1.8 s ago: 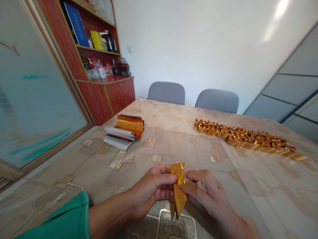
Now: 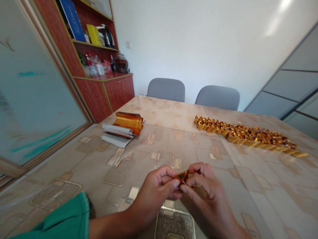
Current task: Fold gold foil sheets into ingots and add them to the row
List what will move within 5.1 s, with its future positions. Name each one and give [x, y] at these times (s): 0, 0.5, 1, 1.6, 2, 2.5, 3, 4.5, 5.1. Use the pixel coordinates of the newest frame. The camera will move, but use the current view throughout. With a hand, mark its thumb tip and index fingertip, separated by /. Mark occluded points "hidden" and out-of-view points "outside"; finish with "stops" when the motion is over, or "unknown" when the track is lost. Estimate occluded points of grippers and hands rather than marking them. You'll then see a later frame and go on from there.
folded gold foil ingot: [183, 177] [182, 177] [182, 175] [179, 175] [180, 179] [184, 173] [184, 175] [189, 181] [190, 193]
left hand: [187, 181]/[179, 183] [186, 181]/[178, 182] [184, 179]/[175, 179] [184, 180]/[175, 181] [184, 181]/[174, 181] [181, 174]/[177, 173] [181, 175]/[174, 172] [187, 179]/[179, 177] [189, 193]/[187, 188]
right hand: [183, 184]/[187, 194] [181, 185]/[188, 195] [184, 179]/[190, 185] [186, 180]/[187, 187] [187, 178]/[188, 189] [186, 179]/[189, 186] [183, 183]/[188, 191] [202, 168]/[188, 180] [194, 187]/[189, 194]

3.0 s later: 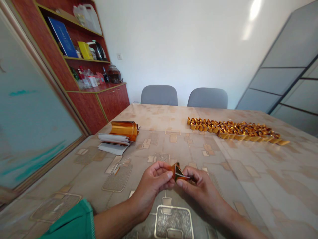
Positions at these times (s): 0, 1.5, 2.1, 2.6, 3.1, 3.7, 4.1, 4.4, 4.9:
folded gold foil ingot: [178, 173] [182, 177] [183, 186] [181, 188] [181, 188] [179, 186] stops
left hand: [175, 173]/[169, 172] [179, 175]/[174, 175] [180, 186]/[181, 184] [180, 186]/[178, 187] [176, 184]/[175, 180] [176, 185]/[176, 171] [179, 183]/[176, 174] [179, 181]/[175, 175] [181, 189]/[177, 176]
right hand: [177, 180]/[183, 188] [191, 164]/[181, 176] [185, 180]/[183, 189] [188, 179]/[179, 188] [184, 180]/[180, 187] [184, 176]/[188, 190] [182, 177]/[184, 191] [181, 178]/[188, 195] [182, 179]/[185, 190]

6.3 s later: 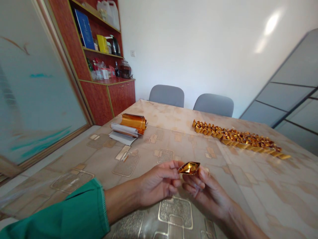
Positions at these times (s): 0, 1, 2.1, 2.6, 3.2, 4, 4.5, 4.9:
folded gold foil ingot: [189, 169] [183, 170] [183, 183] [181, 182] [179, 180] [179, 179] [178, 180] [183, 170]
left hand: [181, 177]/[184, 166] [182, 172]/[186, 165] [187, 179]/[184, 170] [186, 175]/[184, 173] [182, 175]/[183, 173] [181, 181]/[183, 173] [178, 188]/[183, 174] [182, 169]/[182, 164]
right hand: [199, 171]/[194, 176] [194, 167]/[187, 174] [187, 177]/[184, 181] [185, 180]/[179, 180] [185, 179]/[179, 179] [185, 180]/[178, 179] [184, 180]/[179, 182] [189, 170]/[186, 174]

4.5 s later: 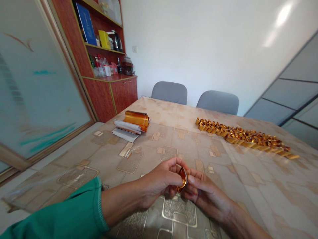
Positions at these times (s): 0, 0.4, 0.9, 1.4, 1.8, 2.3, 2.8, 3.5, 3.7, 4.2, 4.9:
folded gold foil ingot: [182, 179] [187, 168] [191, 175] [191, 172] [186, 164] [195, 156] [227, 142] [226, 136] [225, 136] hidden hidden
left hand: [183, 187]/[187, 173] [186, 167]/[187, 163] [192, 176]/[188, 167] [190, 172]/[186, 165] [186, 164]/[181, 156] [184, 167]/[182, 158] [183, 172]/[184, 164] [182, 173]/[184, 166] [182, 171]/[183, 165] [167, 132]/[168, 133] [131, 121]/[122, 119]
right hand: [188, 178]/[184, 181] [194, 168]/[190, 173] [189, 172]/[185, 173] [190, 167]/[186, 172] [182, 177]/[184, 160] [197, 160]/[194, 157] [227, 145]/[226, 145] [224, 139]/[229, 137] [224, 139]/[229, 135] [216, 147]/[211, 144] [203, 157]/[198, 155]

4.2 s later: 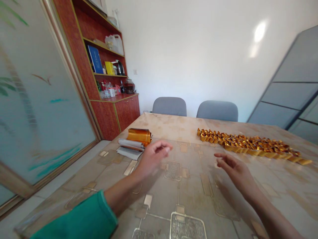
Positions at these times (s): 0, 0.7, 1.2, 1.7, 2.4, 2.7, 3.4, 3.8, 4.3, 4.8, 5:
gold foil sheet with white back: [140, 134] [140, 135] [140, 135] [136, 133] [179, 172] [190, 191] [195, 185] [191, 184] stops
left hand: [168, 147]/[169, 148] [134, 139]/[126, 137] [134, 139]/[127, 138] [132, 130]/[125, 131] [182, 189]/[185, 191] [181, 201]/[186, 196] [176, 190]/[183, 179] [176, 200]/[187, 192] [178, 204]/[187, 193] [180, 204]/[187, 194] [181, 206]/[187, 194]
right hand: [218, 158]/[214, 156] [207, 170]/[203, 169] [206, 170]/[203, 169] [204, 169]/[202, 170] [191, 185]/[183, 173] [202, 201]/[196, 201] [206, 187]/[206, 196] [204, 185]/[208, 191] [204, 185]/[208, 190] [204, 185]/[206, 185] [204, 184]/[200, 174]

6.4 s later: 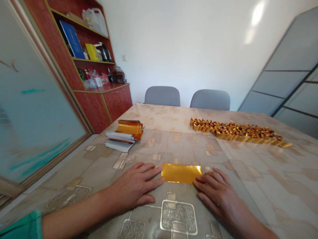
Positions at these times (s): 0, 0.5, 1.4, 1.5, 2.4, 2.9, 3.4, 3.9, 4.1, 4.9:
left hand: [158, 201]/[164, 182] [183, 205]/[183, 188] [169, 182]/[172, 182] [168, 184]/[171, 184] [168, 184]/[164, 184] [168, 184]/[163, 182] [173, 185]/[175, 183] [178, 198]/[182, 188] [174, 221]/[182, 189] [170, 234]/[180, 190]
right hand: [198, 193]/[191, 187] [198, 191]/[192, 188] [182, 181]/[182, 186] [185, 184]/[184, 190] [182, 182]/[187, 191] [183, 184]/[185, 190] [181, 185]/[181, 186] [183, 187]/[181, 188] [184, 187]/[180, 186] [186, 189]/[179, 181]

